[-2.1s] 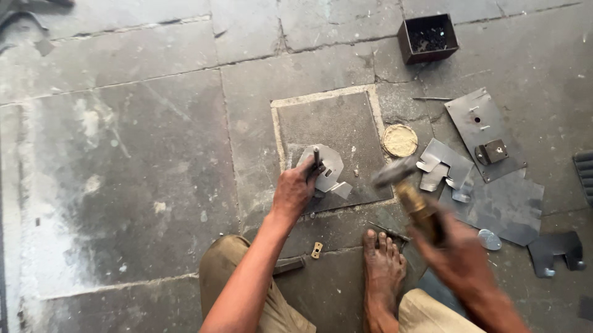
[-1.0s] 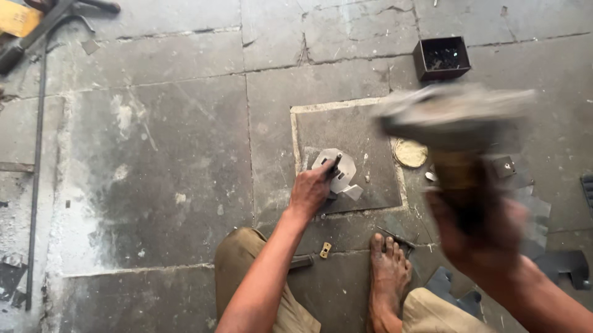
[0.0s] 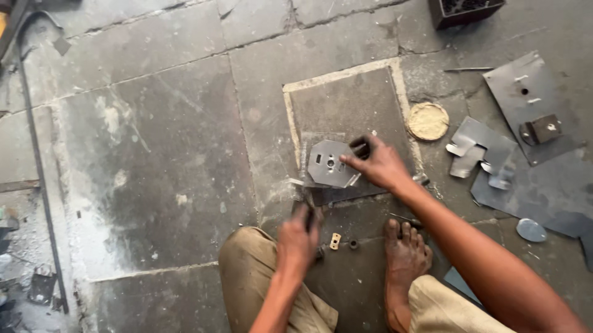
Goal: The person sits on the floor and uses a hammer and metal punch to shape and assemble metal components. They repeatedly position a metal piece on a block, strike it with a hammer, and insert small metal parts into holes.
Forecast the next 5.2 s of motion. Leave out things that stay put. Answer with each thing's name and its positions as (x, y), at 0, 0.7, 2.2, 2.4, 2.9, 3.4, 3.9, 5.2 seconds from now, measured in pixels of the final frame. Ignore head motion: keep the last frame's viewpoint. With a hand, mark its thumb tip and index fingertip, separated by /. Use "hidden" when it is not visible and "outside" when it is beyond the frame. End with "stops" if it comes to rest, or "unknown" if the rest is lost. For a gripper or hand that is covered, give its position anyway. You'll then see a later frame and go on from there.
wooden-handled hammer: (420, 181) (437, 197) outside (564, 208) (430, 163) (372, 178) (377, 169) (402, 171)
octagonal slotted metal plate: (331, 164) (330, 155) (330, 155) (330, 155) (330, 155) (325, 161) (326, 158) (337, 149)
long thin metal punch: (309, 208) (336, 230) stops
thick dark tapered punch: (285, 209) (282, 179) (309, 162) (316, 166) (325, 243) stops
left hand: (319, 216)/(315, 213) (297, 179)/(291, 181) (321, 162)/(315, 151) (326, 165)/(321, 151) (324, 185)/(312, 172) (332, 189)/(317, 136) (334, 187)/(315, 134) (321, 159)/(318, 154)
right hand: (341, 158)/(352, 146) (428, 204)/(443, 183) (503, 198)/(506, 208) (433, 205)/(442, 200) (428, 206)/(445, 202) (385, 206)/(397, 201) (386, 193)/(399, 188) (397, 203)/(412, 200)

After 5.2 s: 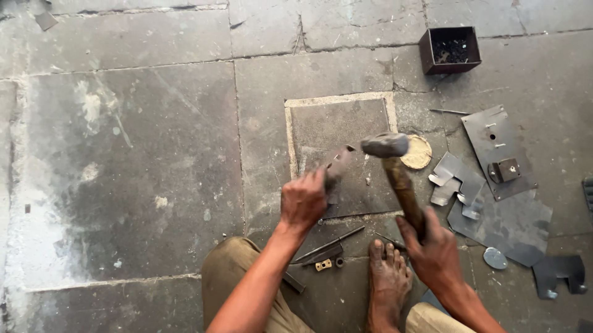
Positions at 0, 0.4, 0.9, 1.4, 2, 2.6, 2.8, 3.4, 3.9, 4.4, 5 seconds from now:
wooden-handled hammer: (402, 188) (419, 195) (365, 185) (358, 187) (362, 188) (411, 192) (418, 187) (375, 188) (397, 226) (405, 210) (405, 210)
octagonal slotted metal plate: (339, 164) (317, 169) (317, 168) (316, 169) (318, 165) (322, 160) (332, 170) (329, 174) (346, 179) (310, 221) (366, 235)
small brass fitting: (323, 265) (323, 265) (323, 265) (323, 265) (323, 265) (323, 265) (323, 265) (323, 265) (323, 265) (323, 265) (388, 226)
left hand: (326, 171)/(321, 166) (300, 178)/(289, 181) (304, 178)/(292, 179) (304, 179)/(294, 181) (307, 175)/(293, 173) (317, 166)/(310, 162) (322, 205)/(324, 186) (336, 201)/(316, 153) (340, 185)/(337, 172) (296, 211)/(301, 209) (355, 218)/(360, 219)
right hand: (398, 217)/(410, 216) (405, 217)/(421, 188) (375, 214)/(373, 182) (365, 213)/(362, 184) (372, 218)/(367, 187) (410, 227)/(425, 192) (418, 226)/(435, 191) (382, 217)/(382, 185) (399, 260)/(407, 234) (342, 293)/(333, 281) (393, 241)/(391, 230)

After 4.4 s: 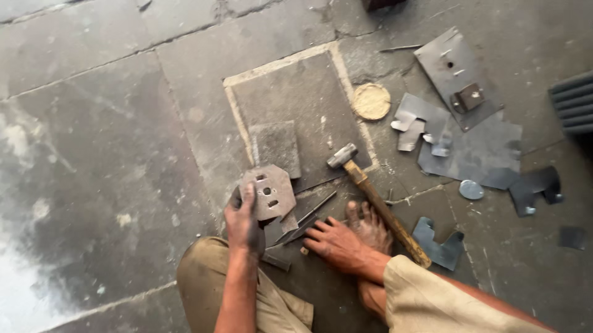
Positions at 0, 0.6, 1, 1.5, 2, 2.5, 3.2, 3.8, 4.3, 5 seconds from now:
octagonal slotted metal plate: (268, 191) (328, 195) (326, 186) (329, 190) (331, 190) (332, 186) (316, 203) (330, 181) (329, 187) (330, 186)
small brass fitting: (305, 250) (344, 188) (326, 200) (332, 188) (329, 185) (332, 185) (319, 204) (330, 180) (330, 188) (331, 187)
dark box of rivets: (382, 4) hidden hidden hidden hidden hidden outside (442, 140) (443, 146) (443, 146)
left hand: (250, 184)/(258, 178) (314, 179)/(323, 176) (314, 176)/(321, 172) (317, 180)/(320, 175) (319, 178)/(328, 177) (317, 175)/(325, 171) (306, 195)/(298, 186) (331, 189)/(316, 170) (340, 191)/(316, 175) (321, 184)/(312, 174)
right hand: (318, 248)/(308, 239) (354, 200)/(350, 189) (335, 205)/(331, 186) (343, 194)/(338, 184) (334, 196)/(333, 179) (387, 125)/(391, 120) (398, 31)/(414, 28) (429, 141)/(431, 125) (435, 149)/(439, 140) (398, 168)/(395, 160)

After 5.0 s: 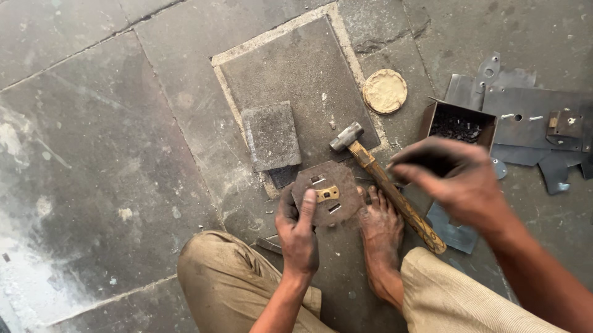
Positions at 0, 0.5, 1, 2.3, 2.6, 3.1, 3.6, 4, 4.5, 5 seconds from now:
wooden-handled hammer: (387, 187) (387, 187) (387, 187) (387, 187) (361, 170) (352, 160) (291, 178) (304, 166) (306, 163) (308, 160)
octagonal slotted metal plate: (326, 193) (322, 195) (321, 195) (306, 194) (231, 154) (245, 142) (268, 143) (267, 135) stops
small brass fitting: (327, 194) (323, 195) (322, 195) (306, 196) hidden hidden hidden hidden hidden hidden
small rivet: (390, 166) (334, 191) (329, 192) hidden hidden hidden hidden hidden hidden hidden
left hand: (315, 193)/(306, 179) (304, 194)/(308, 181) (307, 194)/(308, 182) (295, 190)/(295, 179) (220, 155)/(222, 145) (236, 136)/(238, 134) (256, 137)/(253, 143) (260, 134)/(252, 151) (249, 140)/(254, 141) (254, 138)/(250, 142)
right hand: (401, 174)/(398, 165) (341, 198)/(339, 187) (333, 197)/(333, 187) (329, 188)/(324, 189) (370, 185)/(376, 161) (370, 177)/(376, 140) (319, 177)/(299, 144) (332, 173)/(311, 143) (331, 169)/(307, 141) (333, 166)/(309, 139)

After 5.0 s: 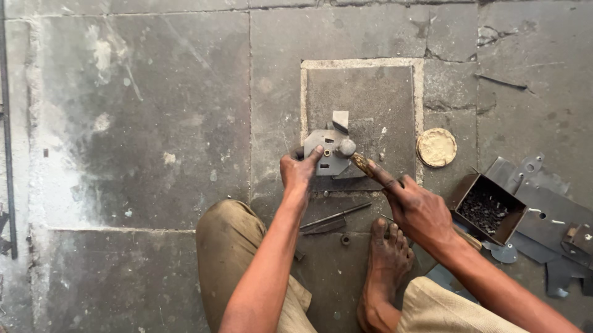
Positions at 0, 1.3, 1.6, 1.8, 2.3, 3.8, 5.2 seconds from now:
wooden-handled hammer: (378, 176) (381, 174) (428, 169) (379, 172) (391, 159) (390, 204) (378, 180)
octagonal slotted metal plate: (327, 153) (327, 151) (326, 151) (326, 155) (324, 154) (354, 211) (328, 165)
left hand: (321, 149)/(312, 152) (320, 147)/(308, 150) (320, 146)/(305, 158) (320, 146)/(306, 157) (319, 148)/(307, 155) (331, 196)/(341, 204) (323, 156)/(303, 154)
right hand: (384, 193)/(373, 164) (391, 190)/(376, 161) (421, 189)/(427, 160) (395, 191)/(376, 156) (397, 182)/(391, 156) (379, 214)/(384, 192) (380, 204)/(375, 168)

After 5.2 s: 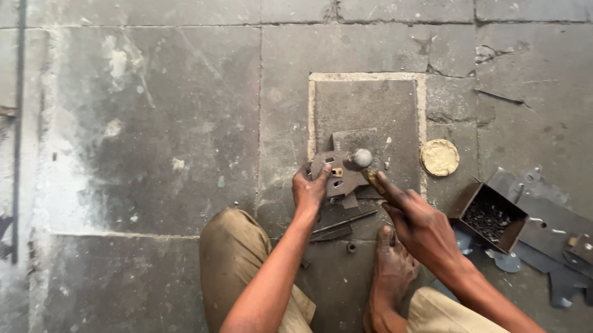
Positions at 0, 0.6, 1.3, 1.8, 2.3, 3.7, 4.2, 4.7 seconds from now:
wooden-handled hammer: (385, 188) (391, 195) (410, 218) (410, 248) (410, 248) (476, 204) (428, 243) (428, 274)
octagonal slotted metal plate: (335, 173) (336, 173) (335, 173) (376, 196) (394, 162) (381, 171) (366, 195) (308, 205)
square steel bar punch: (304, 263) (304, 263) (304, 263) (304, 263) (319, 240) (372, 163) (372, 201) (372, 229)
small brass fitting: (337, 172) (337, 172) (335, 172) (375, 196) (390, 162) hidden hidden (305, 202)
dark box of rivets: (490, 217) (490, 217) (490, 217) (490, 217) (490, 217) (490, 217) (490, 217) (450, 201)
left hand: (330, 164)/(311, 163) (329, 165)/(314, 163) (316, 164)/(320, 169) (354, 191)/(350, 184) (315, 244)/(313, 234) (380, 168)/(382, 147) (352, 213)/(364, 184) (311, 199)/(305, 188)
right hand: (387, 210)/(383, 175) (384, 207)/(387, 175) (404, 239)/(421, 208) (391, 207)/(395, 184) (401, 168)/(399, 160) (464, 223)/(481, 181) (434, 255)/(449, 239) (488, 221)/(514, 213)

